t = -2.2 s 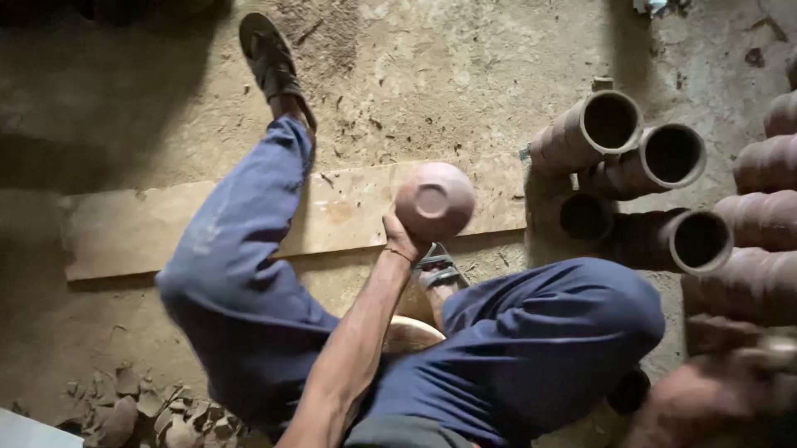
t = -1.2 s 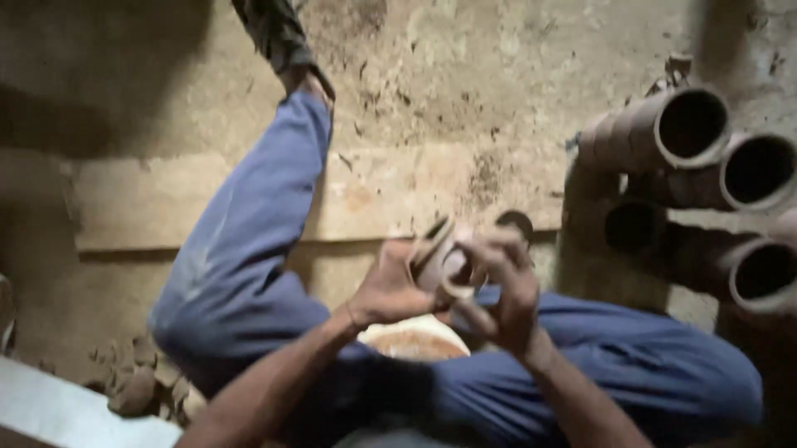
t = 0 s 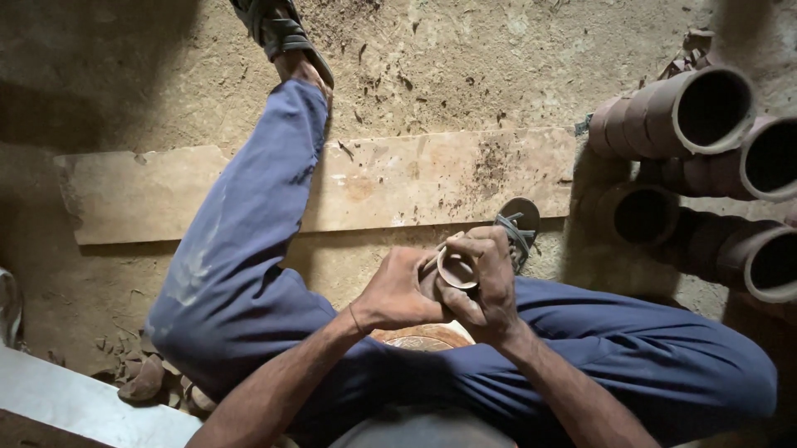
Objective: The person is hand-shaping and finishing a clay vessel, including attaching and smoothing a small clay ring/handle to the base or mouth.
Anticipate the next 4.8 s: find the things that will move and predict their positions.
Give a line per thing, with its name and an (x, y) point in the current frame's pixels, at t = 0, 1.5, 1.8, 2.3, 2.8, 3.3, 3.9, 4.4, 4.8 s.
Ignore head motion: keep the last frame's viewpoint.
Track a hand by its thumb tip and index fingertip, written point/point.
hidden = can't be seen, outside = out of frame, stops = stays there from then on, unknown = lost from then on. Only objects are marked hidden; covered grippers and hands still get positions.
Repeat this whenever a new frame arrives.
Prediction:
small round clay pot: (441, 274) (444, 272) (442, 270) (439, 273) (438, 270) (471, 289) (464, 276) (440, 277) (441, 281)
small ring-shaped scraping tool: (458, 265) (492, 315) (474, 295) (471, 295) (513, 309) (474, 223) (461, 255) (448, 288) (447, 286)
left hand: (449, 309)/(447, 286) (444, 316)/(453, 283) (442, 315)/(455, 287) (438, 317)/(460, 274) (425, 302)/(445, 258) (470, 356)/(467, 339) (467, 328)/(466, 306) (456, 325)/(458, 294) (453, 335)/(459, 297)
right hand: (446, 281)/(456, 240) (454, 311)/(473, 275) (446, 299)/(476, 259) (439, 301)/(469, 260) (488, 311)/(493, 282) (492, 228)/(461, 232) (493, 216)/(471, 206) (462, 265)/(480, 225) (435, 304)/(446, 256)

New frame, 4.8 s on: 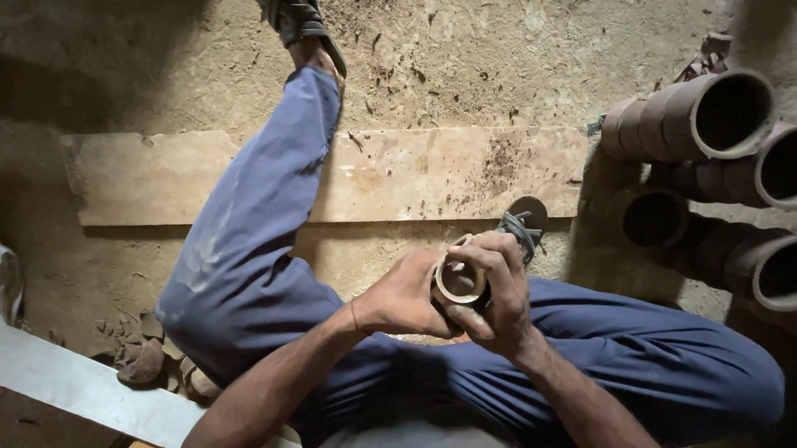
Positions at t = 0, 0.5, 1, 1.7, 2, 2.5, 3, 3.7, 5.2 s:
small round clay pot: (453, 274) (454, 272) (455, 272) (454, 272) (452, 272) (450, 270) (446, 254) (436, 248) (421, 242)
small ring-shaped scraping tool: (461, 279) (463, 281) (489, 313) (483, 306) (478, 300) (484, 312) (501, 246) (481, 219) (490, 262)
left hand: (464, 328)/(471, 290) (460, 325)/(468, 289) (453, 324)/(474, 277) (454, 329)/(476, 283) (449, 322)/(470, 284) (438, 323)/(471, 264) (448, 291)/(454, 264) (444, 265)/(443, 270) (362, 211)/(408, 202)
right hand: (447, 297)/(460, 248) (449, 302)/(460, 253) (465, 320)/(482, 279) (453, 306)/(484, 269) (439, 302)/(476, 264) (447, 308)/(477, 276) (518, 228)/(507, 225) (492, 217)/(485, 197) (474, 278)/(492, 232)

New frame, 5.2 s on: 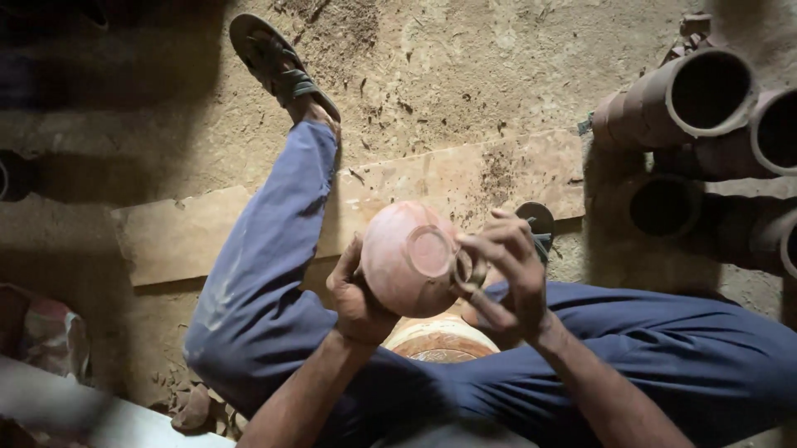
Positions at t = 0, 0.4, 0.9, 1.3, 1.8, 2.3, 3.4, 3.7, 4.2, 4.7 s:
small round clay pot: (411, 259) (422, 278) (420, 283) (426, 287) (411, 261) (402, 242) (425, 252) (425, 251) (417, 249) (420, 265)
small ring-shaped scraping tool: (468, 269) (466, 261) (482, 289) (478, 278) (470, 279) (455, 250) (496, 231) (475, 242) (464, 282) (445, 262)
left hand: (351, 237)/(396, 224) (367, 250)/(410, 234) (356, 260)/(408, 240) (366, 270)/(425, 254) (373, 277)/(370, 239) (445, 283)/(426, 274) (377, 272)/(393, 271) (402, 269)/(393, 259) (386, 251)/(395, 230) (404, 247)/(426, 286)
right hand: (458, 287)/(463, 240) (474, 285)/(464, 221) (474, 313)/(476, 255) (458, 297)/(485, 240) (441, 297)/(471, 244) (460, 259)/(449, 245) (487, 234)/(504, 197) (450, 258)/(475, 210) (447, 297)/(469, 255) (444, 288)/(446, 231)

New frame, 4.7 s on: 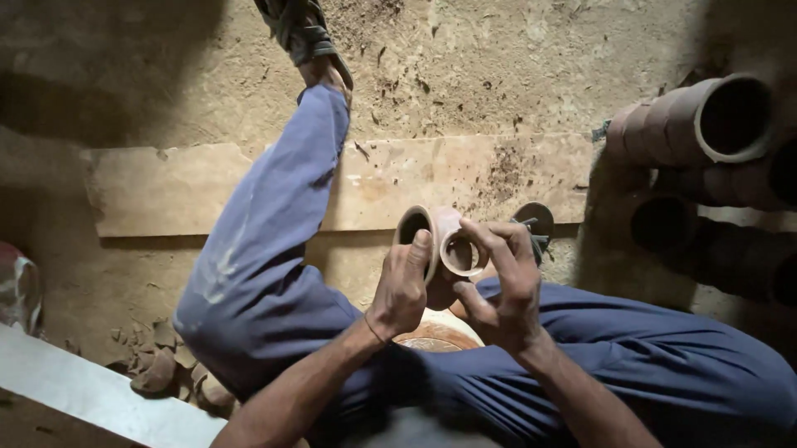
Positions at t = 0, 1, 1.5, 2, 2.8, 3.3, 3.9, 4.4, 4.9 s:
small round clay pot: (432, 254) (421, 247) (426, 252) (424, 251) (425, 250) (452, 266) (494, 356) (575, 432) (644, 307)
small ring-shaped scraping tool: (463, 254) (448, 307) (458, 266) (433, 318) (500, 231) (491, 213) (616, 359) hidden hidden
left hand: (421, 233)/(433, 276) (411, 222)/(417, 227) (444, 258)/(442, 234) (420, 228)/(428, 221) (440, 241)/(444, 240) (480, 297)/(479, 284) (444, 392)/(441, 374) outside (566, 447)/outside
right hand: (457, 280)/(470, 223) (433, 306)/(445, 269) (460, 294)/(460, 237) (423, 316)/(434, 285) (508, 247)/(502, 219) (500, 213)/(485, 213) (591, 430)/(583, 355) outside/(576, 423) (634, 323)/(628, 314)

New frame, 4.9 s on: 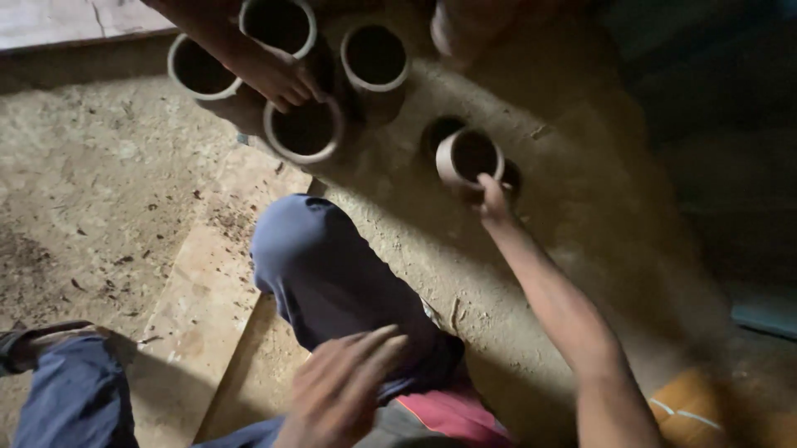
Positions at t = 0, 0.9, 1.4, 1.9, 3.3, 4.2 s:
small round clay pot: (470, 162) (466, 189) stops
small ring-shaped scraping tool: hidden (503, 162) (427, 164) (293, 167) (233, 275) (282, 267)
small round clay pot: (303, 127) (303, 127) (303, 127) (332, 174) (296, 286) (297, 288)
left hand: (385, 372)/(399, 334) (329, 349)/(318, 335) (324, 309)/(298, 275) (224, 289)/(188, 285) (253, 299)/(241, 288) (256, 307)/(242, 292)

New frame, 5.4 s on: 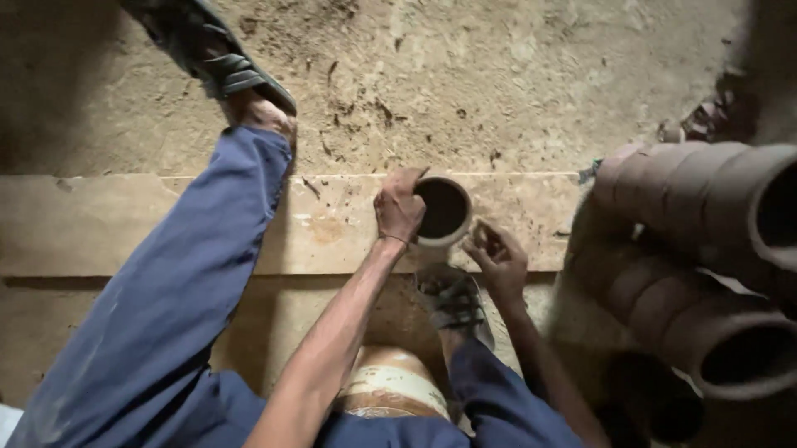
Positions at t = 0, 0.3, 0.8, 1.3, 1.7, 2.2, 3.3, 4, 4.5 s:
small ring-shaped scraping tool: (482, 239) (438, 182) (476, 226) (438, 169) (478, 195) (468, 196) (472, 208) (481, 217) (463, 247)
small round clay pot: (437, 210) (437, 218) (429, 205) (426, 207) (427, 206) (425, 206) (421, 216) (424, 212) (418, 200)
left hand: (410, 189)/(424, 162) (414, 191)/(422, 168) (406, 211)/(405, 180) (406, 184)/(416, 160) (402, 188)/(421, 158) (402, 193)/(420, 160) (411, 204)/(431, 178) (405, 206)/(416, 171) (401, 208)/(395, 179)
right hand: (478, 228)/(485, 215) (437, 174)/(439, 152) (457, 228)/(478, 207) (429, 185)/(430, 153) (457, 196)/(470, 169) (449, 206)/(459, 179) (455, 214)/(470, 189) (461, 217)/(479, 193) (443, 248)/(459, 230)

